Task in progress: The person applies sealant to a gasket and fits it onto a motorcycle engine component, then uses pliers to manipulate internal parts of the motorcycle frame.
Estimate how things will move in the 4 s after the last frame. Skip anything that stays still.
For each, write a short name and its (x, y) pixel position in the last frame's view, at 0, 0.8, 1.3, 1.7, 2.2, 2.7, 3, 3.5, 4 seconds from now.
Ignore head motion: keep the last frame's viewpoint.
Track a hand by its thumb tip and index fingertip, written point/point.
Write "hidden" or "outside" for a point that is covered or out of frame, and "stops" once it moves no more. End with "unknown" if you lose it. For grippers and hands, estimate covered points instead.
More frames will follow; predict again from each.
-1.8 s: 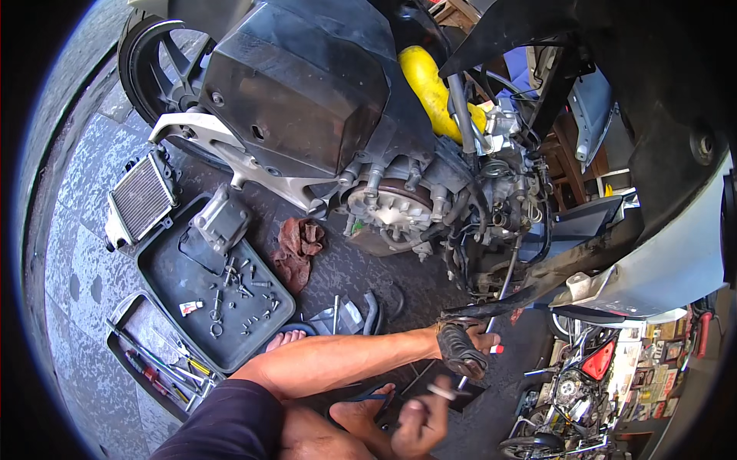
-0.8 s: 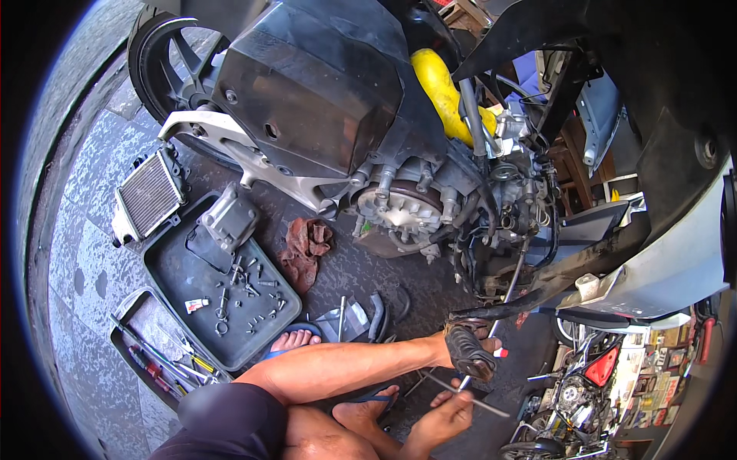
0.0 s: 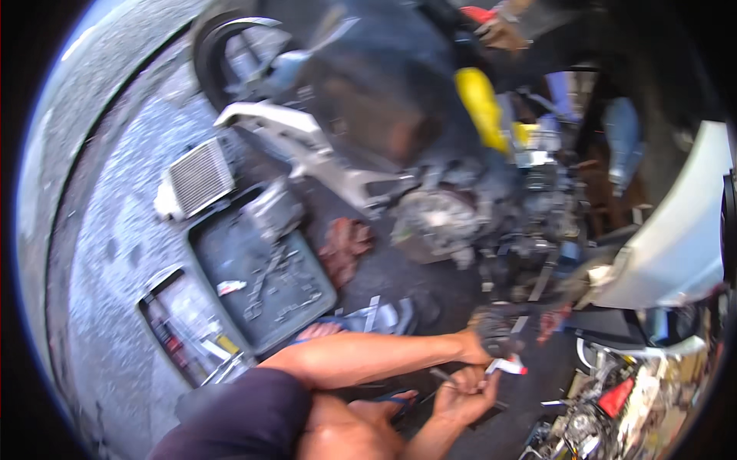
T-handle socket wrench: (516, 328) (387, 330) stops
silver ring spanner: hidden hidden hidden (217, 346) (351, 369) (607, 346) (578, 285) (578, 278) (589, 272)
left hand: (522, 348)/(501, 355) (212, 340)/(212, 338) (215, 337)/(212, 332) (221, 357)/(222, 344) (338, 372)/(333, 363) (512, 311)/(515, 304) (545, 278)/(541, 275) (557, 268)/(554, 274) (559, 265)/(553, 277)
right hand: (502, 374)/(491, 369) (365, 381)/(373, 373) (409, 383)/(414, 377) (388, 384)/(392, 378) (372, 378)/(387, 351) (611, 362)/(608, 361) (592, 306)/(597, 300) (588, 293)/(596, 283) (607, 269)/(608, 269)

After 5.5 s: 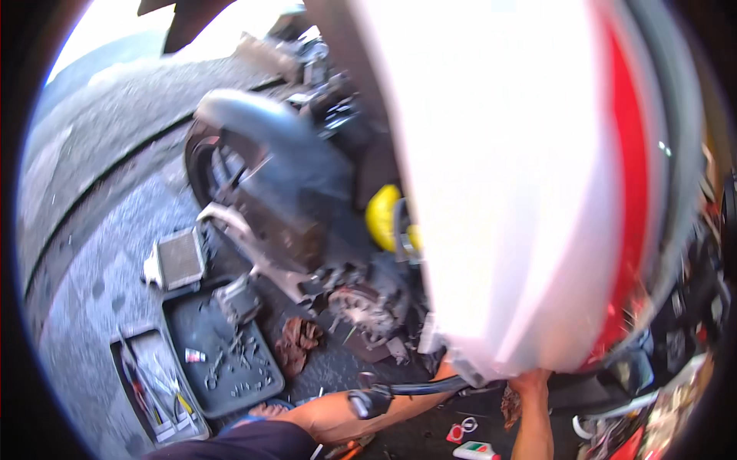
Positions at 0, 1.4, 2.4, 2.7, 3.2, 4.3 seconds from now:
silver ring spanner: hidden hidden (283, 428) (217, 359) (211, 367) hidden
left hand: (471, 351)/(474, 359) (397, 375)/(396, 378) (280, 407)/(287, 414) (220, 373)/(215, 374) (209, 366)/(203, 357) (232, 381)/(228, 380)
right hand: (498, 362)/(511, 342) (503, 347)/(501, 344) (302, 439)/(302, 434) (306, 441)/(309, 440) (299, 443)/(300, 441) (392, 330)/(399, 323)

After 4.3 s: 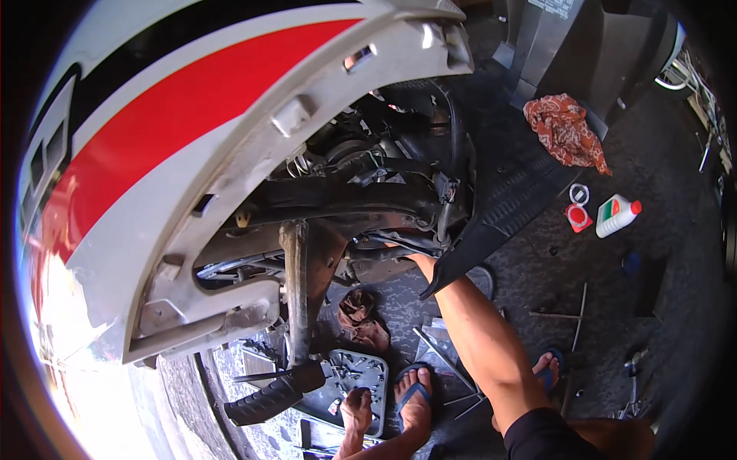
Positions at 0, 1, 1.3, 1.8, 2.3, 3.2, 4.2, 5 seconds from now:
right hand: (387, 228)/(382, 216) (378, 221)/(376, 208) (377, 220)/(375, 205) (372, 219)/(371, 203) (369, 218)/(368, 202) (370, 221)/(370, 202) (372, 225)/(373, 206) (387, 234)/(376, 218)

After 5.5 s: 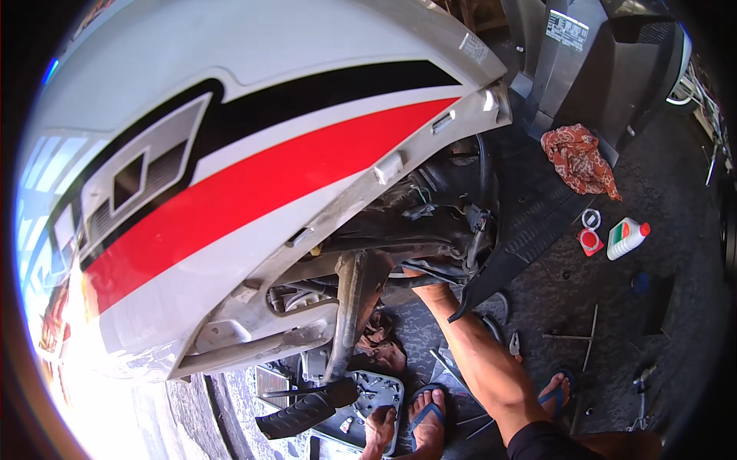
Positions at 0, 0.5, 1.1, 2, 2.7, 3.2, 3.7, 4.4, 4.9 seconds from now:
orange-handled pliers: (515, 347) (515, 347) (515, 347) (511, 357) (507, 363) (462, 377) (396, 322) (399, 306) (401, 296)
left hand: (391, 410)/(391, 410) (391, 412)/(392, 412) (395, 398)/(395, 397) (423, 275)/(406, 268) (422, 265)/(419, 260) (385, 272)/(393, 244) (379, 280)/(395, 260) (377, 288)/(393, 270) (374, 284)/(391, 266)
right hand: (401, 264)/(394, 249) (404, 276)/(399, 264) (447, 313)/(454, 294) (499, 384)/(516, 361) (500, 383)/(505, 377) (466, 418)/(461, 384) (460, 357)/(406, 308) (476, 334)/(410, 289) (472, 321)/(408, 284)

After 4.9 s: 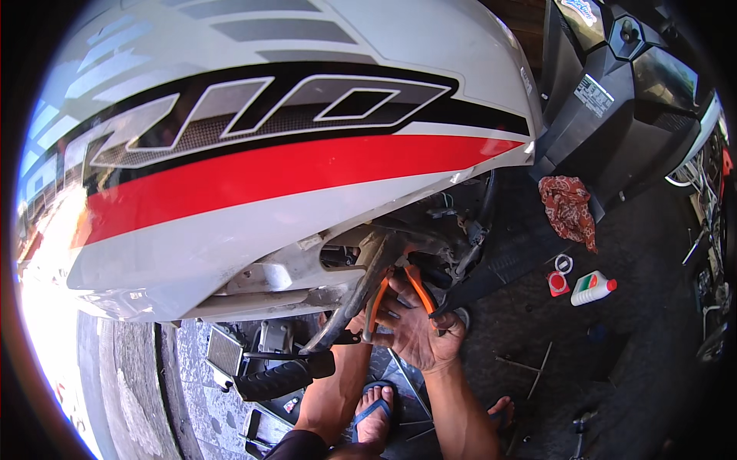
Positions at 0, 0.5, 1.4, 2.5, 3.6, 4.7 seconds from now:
orange-handled pliers: (398, 282) (397, 283) (396, 288) (400, 286) (402, 335) (390, 283)
left hand: (353, 271)/(373, 258) (347, 278)/(369, 267) (347, 275)/(371, 266) (343, 275)/(369, 269) (344, 249)/(384, 257) (343, 257)/(382, 255)
right hand: (445, 322)/(392, 276) (432, 331)/(388, 277) (427, 331)/(387, 282) (435, 332)/(405, 317) (436, 383)/(395, 337) (415, 342)/(374, 280)

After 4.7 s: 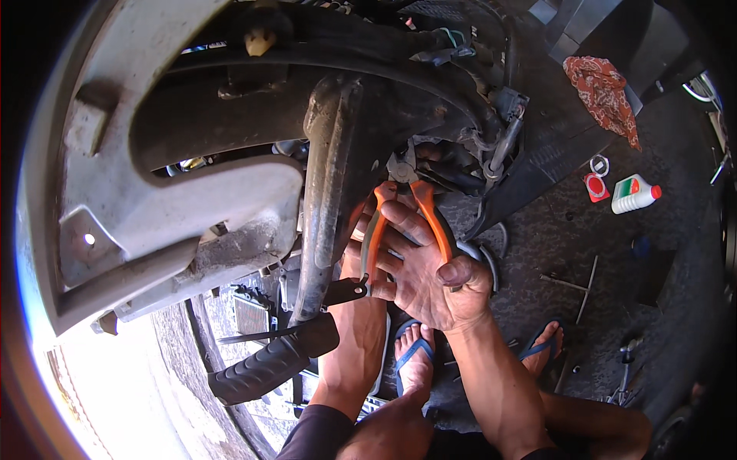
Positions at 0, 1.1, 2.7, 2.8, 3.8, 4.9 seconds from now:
orange-handled pliers: (404, 200) (406, 197) (511, 306) (511, 306) hidden hidden
gray metal valve cover: (297, 295) (297, 295) (297, 295) (297, 295) (407, 325) (431, 356)
black rubber gasket: hidden hidden (304, 320) (304, 320) (304, 320) (410, 347)
left hand: (344, 180)/(391, 166) (345, 180)/(392, 162) (448, 334)/(435, 317) (427, 340)/(419, 330) (372, 324)/(399, 310) (420, 331)/(417, 326)
right hand: (451, 279)/(384, 200) (450, 271)/(393, 213) (596, 281)/(595, 270) (640, 271)/(641, 257) (486, 324)/(476, 317) (457, 320)/(458, 314)

